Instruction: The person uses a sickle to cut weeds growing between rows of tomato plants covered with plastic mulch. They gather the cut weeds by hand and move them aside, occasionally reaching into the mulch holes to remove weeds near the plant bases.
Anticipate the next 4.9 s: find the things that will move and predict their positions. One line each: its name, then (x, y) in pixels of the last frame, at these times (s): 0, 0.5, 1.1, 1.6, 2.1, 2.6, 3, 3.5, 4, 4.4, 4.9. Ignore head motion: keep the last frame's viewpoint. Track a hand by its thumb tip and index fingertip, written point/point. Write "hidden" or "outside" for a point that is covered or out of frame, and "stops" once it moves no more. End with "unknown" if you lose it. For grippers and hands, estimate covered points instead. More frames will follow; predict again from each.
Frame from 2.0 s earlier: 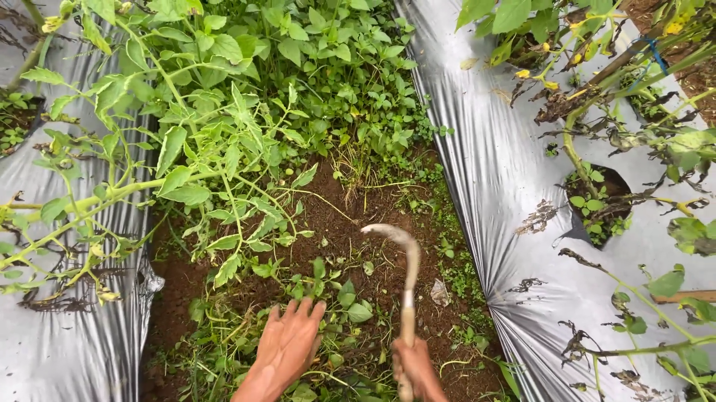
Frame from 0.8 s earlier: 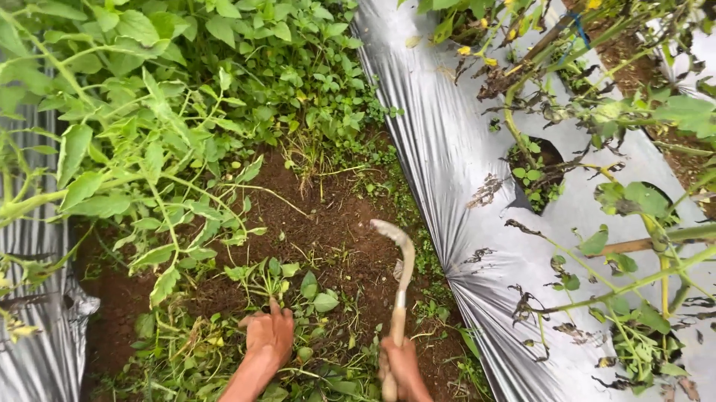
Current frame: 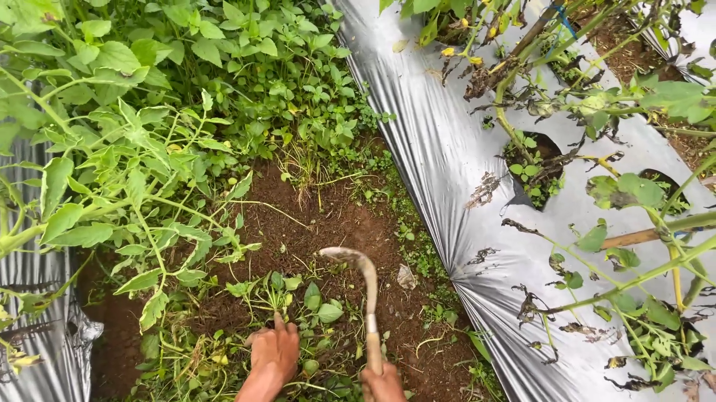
sickle with wooden handle: (371, 317) (398, 249) (392, 250) (391, 270) (397, 256) (398, 246) (405, 248) (390, 234) (384, 251) (380, 248) (387, 204)
left hand: (284, 342)/(289, 320) (284, 346)/(286, 324) (287, 344)/(285, 326) (283, 352)/(287, 325) (291, 356)/(293, 328) stops
right hand: (363, 367)/(364, 367) (384, 282)/(377, 291) (379, 281)/(370, 294) (379, 299)/(371, 311) (381, 290)/(371, 301) (380, 279)/(373, 290) (388, 283)/(381, 293) (378, 266)/(368, 277) (373, 280)/(363, 296) (371, 274)/(362, 289) (377, 234)/(370, 246)

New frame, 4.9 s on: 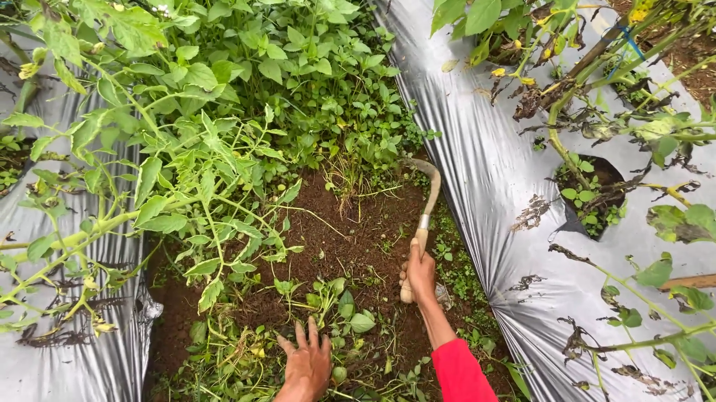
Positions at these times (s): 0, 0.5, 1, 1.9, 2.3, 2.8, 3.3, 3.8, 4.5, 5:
sickle with wooden handle: (425, 219) (419, 227) (401, 273) (425, 237) (426, 232) (397, 274) (382, 276) (383, 295) (406, 290) (378, 305)
left hand: (320, 359)/(327, 334) (319, 362)/(327, 335) (315, 360)/(327, 333) (318, 359)/(327, 334) (318, 360)/(327, 334) (318, 360)/(327, 332) (324, 357)/(327, 323) (322, 354)/(328, 327) (324, 348)/(329, 321) (337, 347)/(335, 289)
right hand: (413, 248)/(405, 259) (409, 257)/(399, 272) (398, 292)/(389, 316) (413, 265)/(404, 278) (411, 259)/(403, 271) (396, 296)/(388, 317) (382, 304)/(375, 320) (385, 323)/(381, 340) (406, 327)/(402, 344) (388, 339)/(387, 355)

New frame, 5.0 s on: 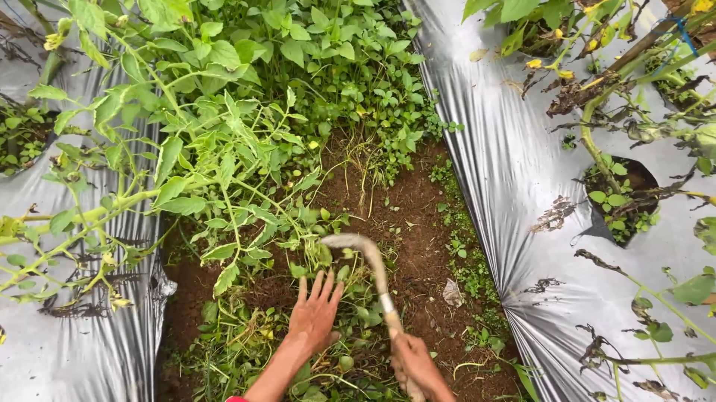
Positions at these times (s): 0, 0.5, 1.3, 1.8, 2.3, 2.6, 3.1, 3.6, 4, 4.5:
sickle with wooden handle: (385, 298) (429, 295) (422, 281) (422, 281) (422, 281) (422, 281) hidden hidden hidden hidden
pile of cut leafy weeds: (304, 335) (324, 335) (405, 346) hidden hidden hidden hidden hidden hidden hidden
left hand: (343, 338)/(343, 281) (354, 322)/(365, 328) outside/(478, 398) outside outside outside outside outside outside outside
right hand: (394, 334)/(392, 350) (423, 338)/(421, 348) outside outside outside outside outside outside outside outside

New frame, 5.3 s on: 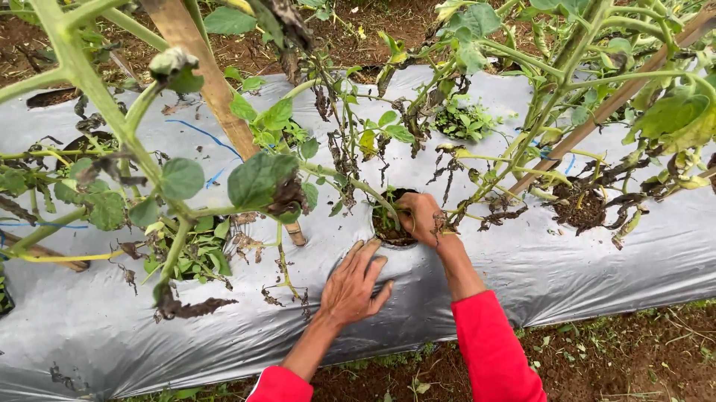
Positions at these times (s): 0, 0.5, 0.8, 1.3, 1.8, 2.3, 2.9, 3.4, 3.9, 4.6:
tuft of grassy weeds: (392, 212) (417, 204) (393, 208) (400, 196) (397, 198) (388, 209) (390, 206) (390, 196) (403, 195) (393, 227)
right hand: (398, 213)/(397, 216) (412, 200)/(415, 197) (394, 211)/(391, 197) (406, 204)/(403, 203) (410, 201)/(411, 201) (392, 208)/(385, 207) (394, 209)/(388, 203) (394, 211)/(400, 208) (406, 204)/(419, 215) (422, 227)/(418, 230)

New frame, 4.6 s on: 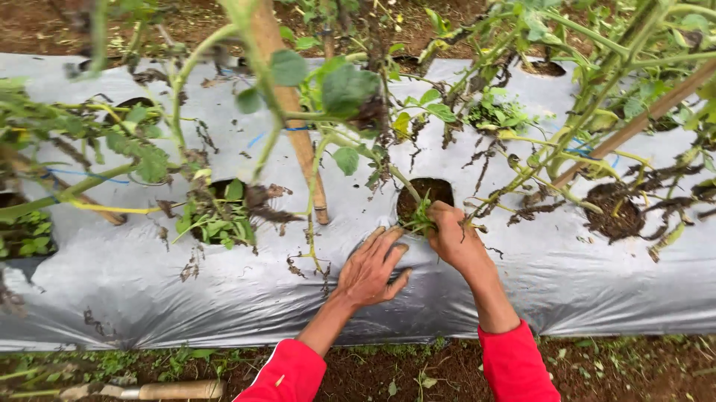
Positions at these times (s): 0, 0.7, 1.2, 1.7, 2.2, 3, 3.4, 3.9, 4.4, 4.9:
tuft of grassy weeds: (420, 218) (245, 337) hidden hidden hidden hidden hidden hidden hidden hidden
clump of small broadleaf weeds: (219, 217) (219, 217) (203, 223) (212, 238) (204, 220) (230, 222) (240, 215) (222, 224) (236, 188) (244, 218)
left hand: (411, 271)/(405, 249) (213, 369)/(215, 333) (203, 307)/(184, 271) (206, 306)/(185, 269) (207, 310)/(186, 271) (212, 310)/(184, 269) (230, 298)/(207, 261) stops
right hand: (449, 221)/(445, 223) (256, 354)/(250, 340) (214, 243)/(211, 216) (209, 240)/(217, 234) (211, 227)/(225, 233) (235, 226)/(230, 221) (246, 204)/(243, 195) (230, 236)/(232, 225) (236, 209)/(239, 211) (249, 223)/(253, 216)

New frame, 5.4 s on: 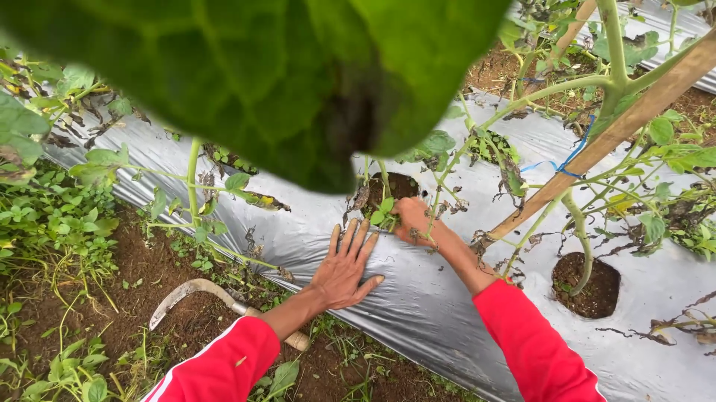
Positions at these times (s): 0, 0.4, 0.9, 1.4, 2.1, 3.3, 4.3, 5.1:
sickle with wooden handle: (236, 306) (236, 306) (236, 306) (236, 306) (236, 306) (231, 311) (294, 307) (300, 312)
pile of cut leafy weeds: (92, 380) (92, 380) (92, 380) (92, 380) (92, 380) outside outside outside
clump of small broadleaf weeds: (384, 214) (372, 211) (368, 217) (375, 216) (239, 336) hidden hidden hidden
left hand: (384, 278)/(378, 234) (383, 278)/(377, 233) (383, 278)/(377, 234) (370, 293)/(367, 247) outside (175, 397)/(153, 375) outside/(207, 398) outside
right hand: (397, 217)/(399, 217) (381, 217)/(379, 212) (375, 221)/(376, 216) (379, 222)/(376, 218) (222, 353)/(239, 350) (230, 372)/(240, 359) (301, 358)/(305, 337) (311, 360)/(314, 341)

